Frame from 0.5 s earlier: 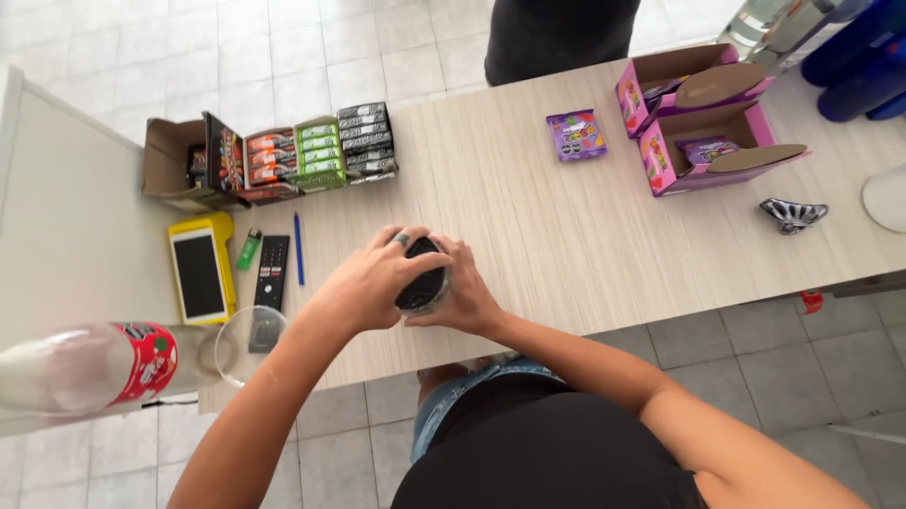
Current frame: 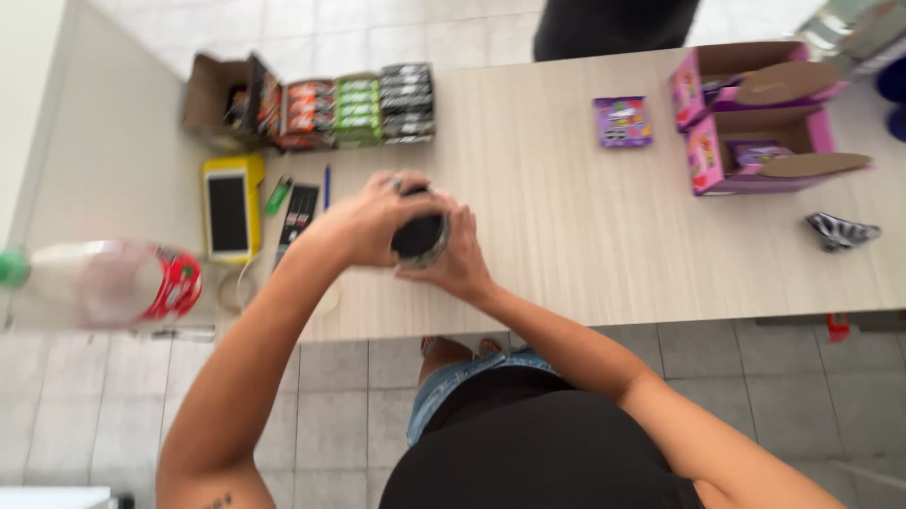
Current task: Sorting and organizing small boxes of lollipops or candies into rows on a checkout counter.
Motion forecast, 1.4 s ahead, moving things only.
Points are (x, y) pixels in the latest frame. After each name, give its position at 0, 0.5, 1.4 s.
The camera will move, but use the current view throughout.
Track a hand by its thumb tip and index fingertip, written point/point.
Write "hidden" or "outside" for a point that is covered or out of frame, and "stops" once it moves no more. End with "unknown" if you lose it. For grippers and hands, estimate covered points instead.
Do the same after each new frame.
clear jar with black lid: (420, 232) (412, 224) (404, 224)
left hand: (394, 263)/(437, 205) (436, 240)/(401, 179) (396, 263)/(410, 167)
right hand: (398, 275)/(439, 196) (384, 274)/(435, 191) (376, 266)/(430, 199)

